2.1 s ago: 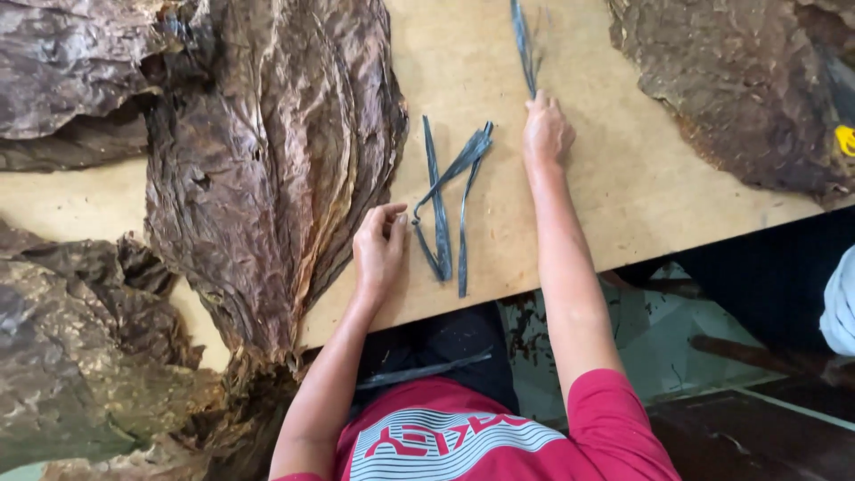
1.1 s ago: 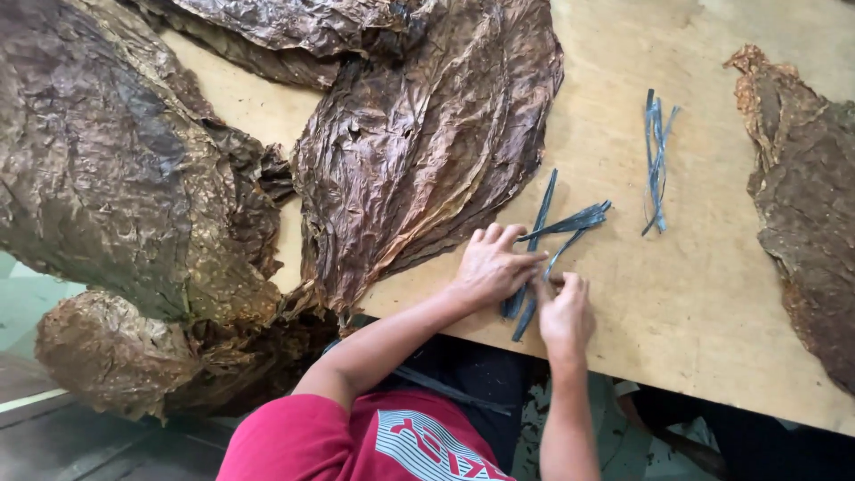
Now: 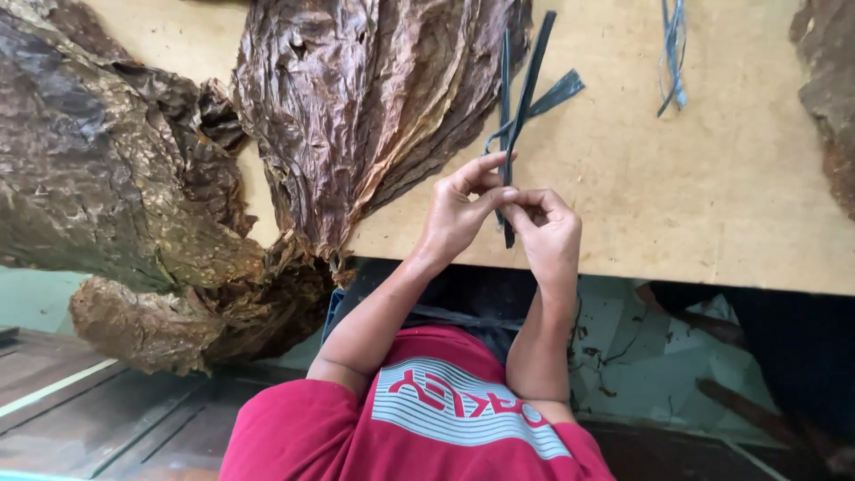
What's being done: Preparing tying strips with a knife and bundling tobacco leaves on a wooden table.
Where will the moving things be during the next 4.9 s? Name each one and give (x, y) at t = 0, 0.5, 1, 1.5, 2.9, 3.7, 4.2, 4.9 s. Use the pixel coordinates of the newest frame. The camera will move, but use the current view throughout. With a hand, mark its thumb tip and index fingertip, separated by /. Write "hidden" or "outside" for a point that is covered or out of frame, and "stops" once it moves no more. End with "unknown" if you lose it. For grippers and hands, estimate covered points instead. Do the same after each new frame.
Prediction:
narrow dark plastic tying strip: (517, 127) (510, 161) (521, 174) (424, 118) (544, 171) (491, 167) (548, 147) (726, 13)
left hand: (515, 193)/(508, 157) (502, 186)/(501, 178) (509, 206)/(505, 191) (441, 161)/(445, 163) (514, 212)/(515, 205) (464, 174)/(468, 173) (526, 193)/(524, 189) (480, 153)/(487, 140)
right hand: (501, 203)/(506, 197) (492, 239)/(506, 232) (510, 216)/(517, 212) (747, 281)/(762, 291) (522, 214)/(517, 214) (728, 321)/(717, 318) (532, 199)/(529, 196) (667, 102)/(668, 110)

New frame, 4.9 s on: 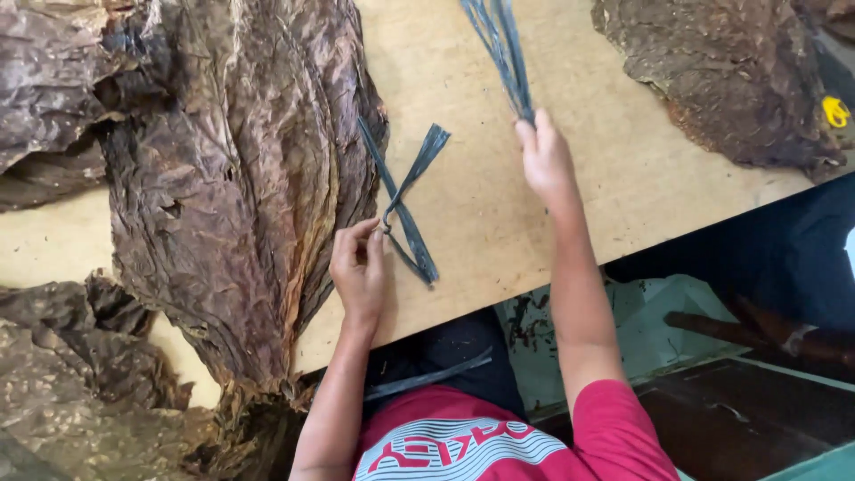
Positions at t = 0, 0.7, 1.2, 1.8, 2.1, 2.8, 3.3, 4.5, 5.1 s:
narrow dark plastic tying strip: (509, 64) (536, 99) (536, 99) hidden hidden hidden hidden hidden hidden
wide dark plastic tying strip: (398, 204) (398, 204) (399, 201) (424, 233) (414, 247) (430, 267) (427, 273) (422, 268) (413, 272)
left hand: (376, 231)/(377, 218) (362, 227)/(363, 212) (372, 225)/(364, 211) (427, 245)/(409, 220) (433, 261)/(424, 255) (433, 275)/(429, 267) (429, 277)/(424, 276) (429, 275)/(429, 272) (436, 277)/(435, 270)
right hand: (517, 124)/(522, 128) (445, 199)/(450, 196) (423, 222)/(434, 223) (441, 267)/(451, 246) (438, 268)/(447, 251) (444, 268)/(455, 265) (432, 275)/(439, 262) (428, 289)/(442, 279) (439, 284)/(445, 281)

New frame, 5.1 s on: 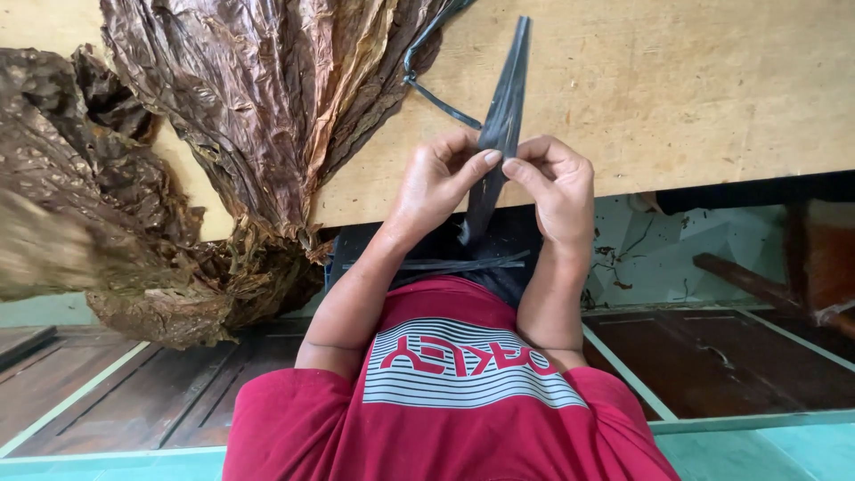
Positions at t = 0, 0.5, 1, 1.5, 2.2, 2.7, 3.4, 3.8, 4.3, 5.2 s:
wide dark plastic tying strip: (500, 134) (462, 119) (492, 131) (496, 138) (471, 144) (486, 141) (461, 149) (461, 144) (486, 134) (494, 159)
left hand: (506, 153)/(506, 144) (470, 126)/(471, 126) (502, 151)/(499, 130) (499, 157)/(499, 150) (478, 139)/(481, 137) (499, 155)/(492, 139) (463, 130)/(461, 129) (468, 132)/(459, 136) (493, 153)/(486, 149) (460, 137)/(464, 128)
right hand: (506, 163)/(514, 161) (792, 309)/(794, 314) (502, 152)/(509, 148) (503, 156)/(509, 155) (713, 266)/(709, 255) (535, 145)/(524, 144) (783, 356)/(769, 369) (669, 214)/(688, 243) (490, 157)/(498, 161) (636, 275)/(632, 272)

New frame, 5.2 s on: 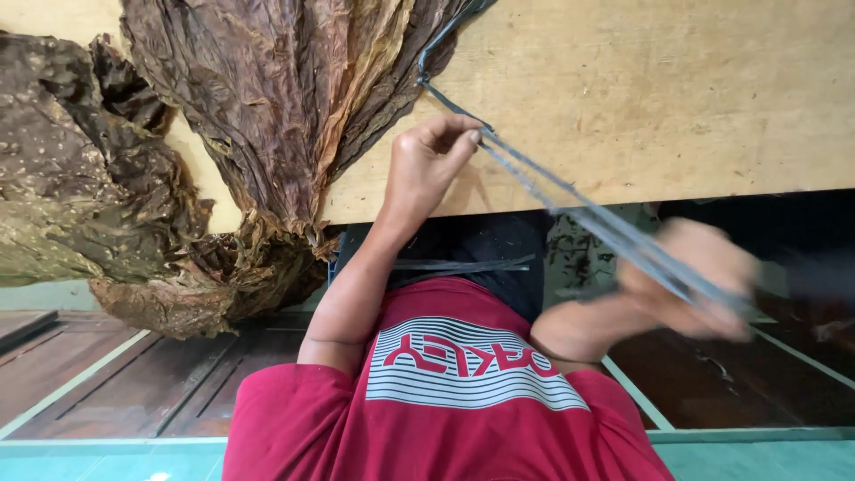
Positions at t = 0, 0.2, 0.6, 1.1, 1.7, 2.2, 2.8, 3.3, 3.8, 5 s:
wide dark plastic tying strip: (514, 160) (495, 134) (459, 118) (518, 134) (517, 122) (464, 67) outside outside outside hidden
knotted dark plastic tying strip: (436, 40) (436, 40) (436, 40) (436, 40) (436, 40) (436, 40) (436, 40) (436, 40) (449, 104) (459, 106)
left hand: (479, 136)/(483, 128) (481, 132)/(486, 126) (434, 103)/(438, 97) (519, 153)/(515, 142) (526, 129)/(543, 129) (463, 71)/(485, 76) (478, 99)/(486, 91) (428, 113)/(403, 83) (465, 111)/(475, 102) (484, 110)/(457, 109)
right hand: (653, 282)/(649, 280) (814, 340)/(791, 329) outside/(845, 324) (534, 153)/(531, 143) (493, 157)/(489, 168) (538, 121)/(524, 110) outside (481, 105)/(503, 77) (500, 198)/(510, 196) (506, 166)/(500, 163)

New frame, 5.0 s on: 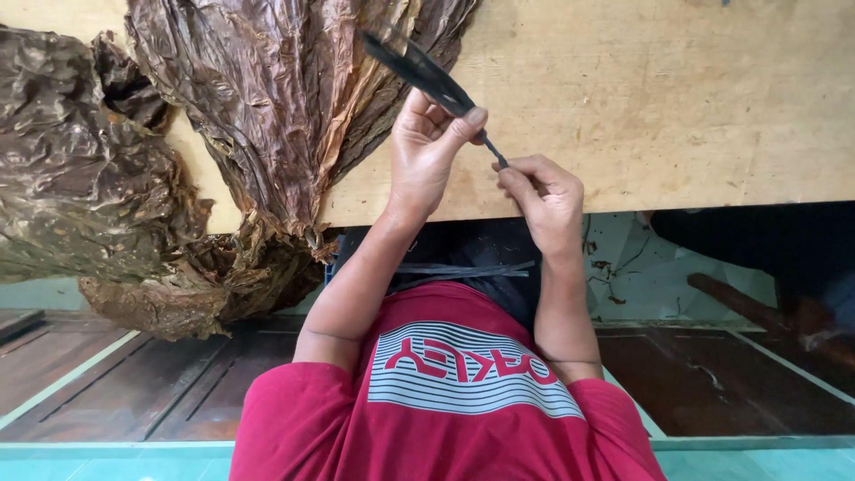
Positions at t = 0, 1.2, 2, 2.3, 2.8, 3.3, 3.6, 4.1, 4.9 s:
knotted dark plastic tying strip: (461, 110) (504, 128) (523, 170) (549, 162) (222, 38) (508, 130) (509, 140) (511, 140) (512, 123)
left hand: (482, 115)/(456, 115) (514, 144)/(505, 142) (495, 146)/(498, 139) (509, 131)/(511, 131) (254, 36)/(268, 38) (512, 156)/(503, 143) (509, 162)/(503, 151) (510, 167)/(509, 161) (470, 127)/(475, 123)
right hand: (503, 171)/(497, 168) (519, 145)/(518, 144) (618, 221)/(638, 222) (707, 248)/(708, 242) (851, 252)/(850, 249) (520, 162)/(529, 153) (507, 162)/(518, 157) (521, 167)/(520, 167) (596, 160)/(601, 160)

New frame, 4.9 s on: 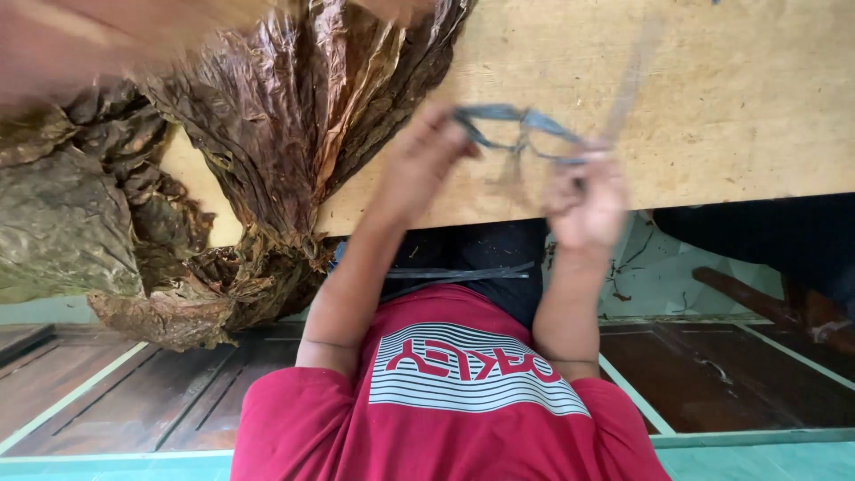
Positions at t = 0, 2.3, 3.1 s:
knotted dark plastic tying strip: (508, 123) (434, 92) (507, 121)
left hand: (464, 130)/(469, 125) (450, 129)/(452, 104) (505, 160)/(521, 155)
right hand: (592, 157)/(597, 157) (793, 281)/(777, 287) (516, 151)/(517, 163)

